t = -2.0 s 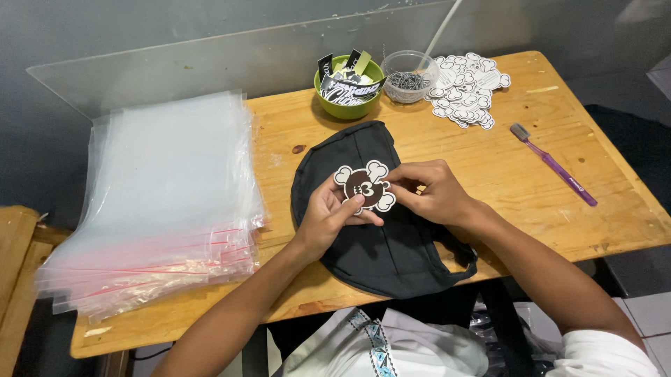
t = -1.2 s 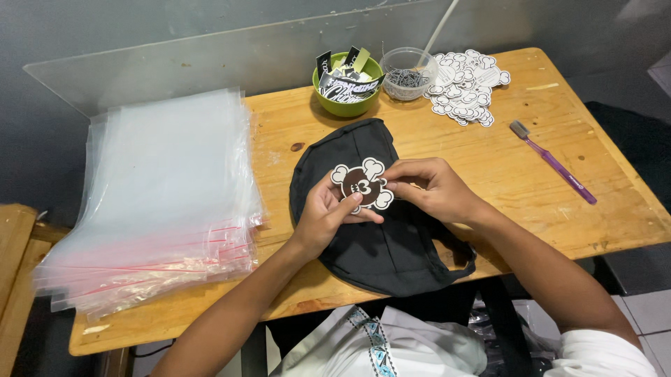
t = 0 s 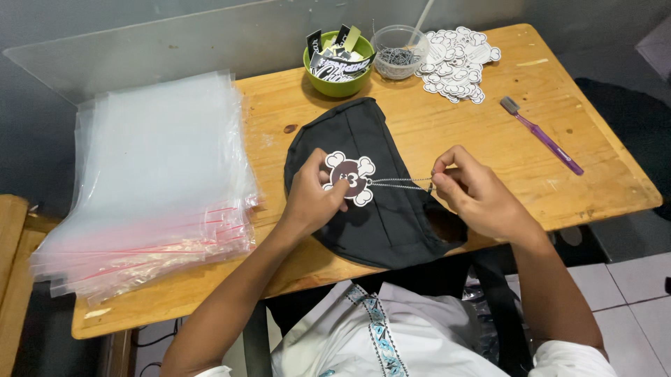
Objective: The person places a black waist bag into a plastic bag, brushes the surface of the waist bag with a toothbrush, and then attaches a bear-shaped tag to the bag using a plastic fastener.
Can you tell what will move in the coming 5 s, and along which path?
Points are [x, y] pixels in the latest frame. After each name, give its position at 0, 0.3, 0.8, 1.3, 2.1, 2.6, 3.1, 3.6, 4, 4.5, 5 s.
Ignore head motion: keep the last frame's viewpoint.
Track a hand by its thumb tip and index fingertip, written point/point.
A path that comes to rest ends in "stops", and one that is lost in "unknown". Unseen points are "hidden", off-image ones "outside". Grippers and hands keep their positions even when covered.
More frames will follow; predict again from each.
brown and white bear-shaped tag: [348, 179] [362, 206] [376, 209] [358, 200] stops
thin silver ball chain fastener: [398, 183] [404, 203] [407, 200] [431, 188] [428, 198] hidden hidden hidden hidden hidden [428, 201]
left hand: [341, 183]/[338, 171] [353, 197]/[338, 181] [378, 182]/[371, 169] [422, 194]/[421, 194] [426, 200]/[430, 199] [426, 205]/[430, 205] [426, 204]/[429, 202] [429, 201]/[428, 200] [428, 199]/[425, 202] [424, 198]/[426, 201] [422, 184]/[427, 191]
right hand: [439, 175]/[437, 174] [431, 188]/[429, 188] [431, 190]/[429, 180] [450, 175]/[439, 179] [431, 211]/[430, 204] [437, 204]/[443, 208] [434, 199]/[441, 205] [438, 193]/[445, 192] [436, 205]/[442, 205] [431, 204]/[434, 205] [445, 201]/[446, 203]

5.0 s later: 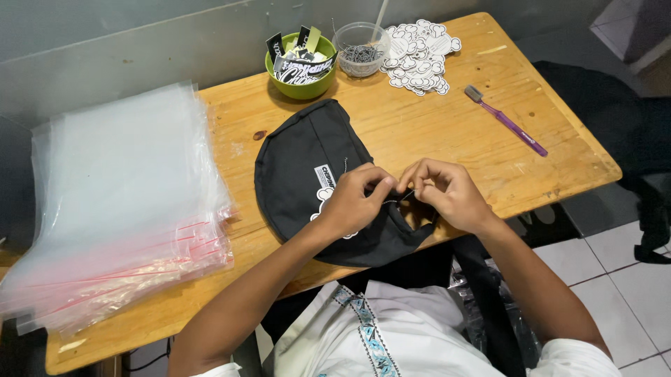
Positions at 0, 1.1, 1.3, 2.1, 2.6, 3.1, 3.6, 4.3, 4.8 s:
brown and white bear-shaped tag: [323, 203] [351, 205] [351, 207] [368, 208] stops
left hand: [391, 180]/[397, 186] [354, 213]/[347, 160] [354, 214]/[346, 157] [359, 209]/[352, 208] [375, 194]/[370, 194] [376, 191]/[379, 182] [375, 186]/[382, 186] [372, 184]/[375, 180] [376, 186]/[380, 185]
right hand: [414, 195]/[416, 196] [405, 177]/[402, 172] [425, 164]/[423, 157] [389, 180]/[380, 177] [395, 176]/[386, 170] [392, 173]/[383, 144] [385, 176]/[381, 162] [383, 173]/[379, 164] [381, 179]/[378, 172]

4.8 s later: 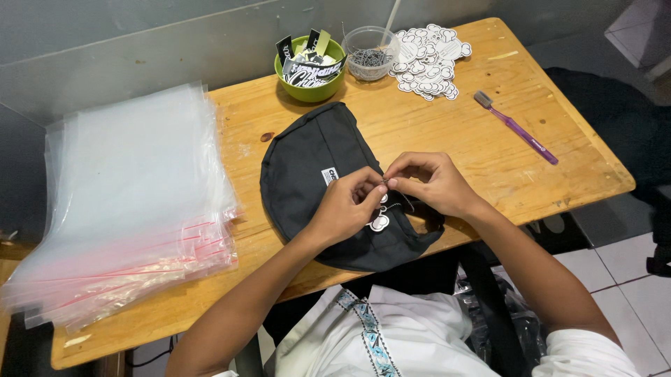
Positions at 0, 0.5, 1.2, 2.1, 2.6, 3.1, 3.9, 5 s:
brown and white bear-shaped tag: [377, 214] [377, 214] [377, 214] [377, 214] [378, 219] [373, 216] [314, 213] [298, 191]
thin silver ball chain fastener: [398, 201] [397, 202] [389, 195] [388, 193] [389, 198] [384, 199] [374, 203] [364, 204]
left hand: [383, 190]/[386, 190] [380, 192]/[388, 196] [379, 185]/[388, 185] [371, 184]/[376, 188] [379, 204]/[381, 200] [374, 200]/[373, 198] [365, 209]/[364, 205] [347, 217]/[351, 198]
right hand: [387, 184]/[384, 177] [388, 189]/[383, 187] [391, 184]/[390, 185] [391, 179]/[394, 184] [391, 180]/[394, 182] [388, 189]/[392, 189] [382, 197]/[386, 197] [386, 209]/[386, 205]

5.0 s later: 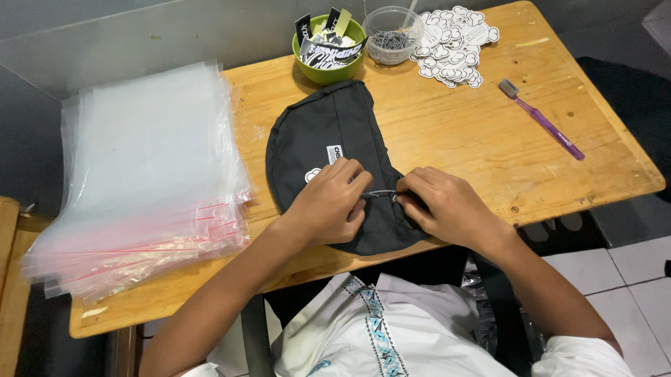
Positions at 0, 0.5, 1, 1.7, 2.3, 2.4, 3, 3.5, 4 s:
brown and white bear-shaped tag: [315, 177] [326, 185] [323, 184] [320, 183] [339, 192] stops
thin silver ball chain fastener: [381, 193] [379, 188] [378, 187] [370, 185] [368, 187] [369, 185] stops
left hand: [362, 205]/[367, 186] [369, 190]/[370, 190] [371, 188]/[375, 189] [369, 186]/[369, 192] [366, 185]/[366, 188] [365, 185]/[365, 185] [362, 175]/[373, 181] [359, 176]/[361, 180] [356, 175]/[357, 180]
right hand: [403, 199]/[403, 195] [388, 189]/[390, 186] [382, 179]/[374, 173] [371, 186]/[365, 182] [366, 179]/[371, 184] [369, 176]/[372, 183] [368, 176]/[371, 178] [370, 170]/[375, 173] [367, 174]/[378, 180]

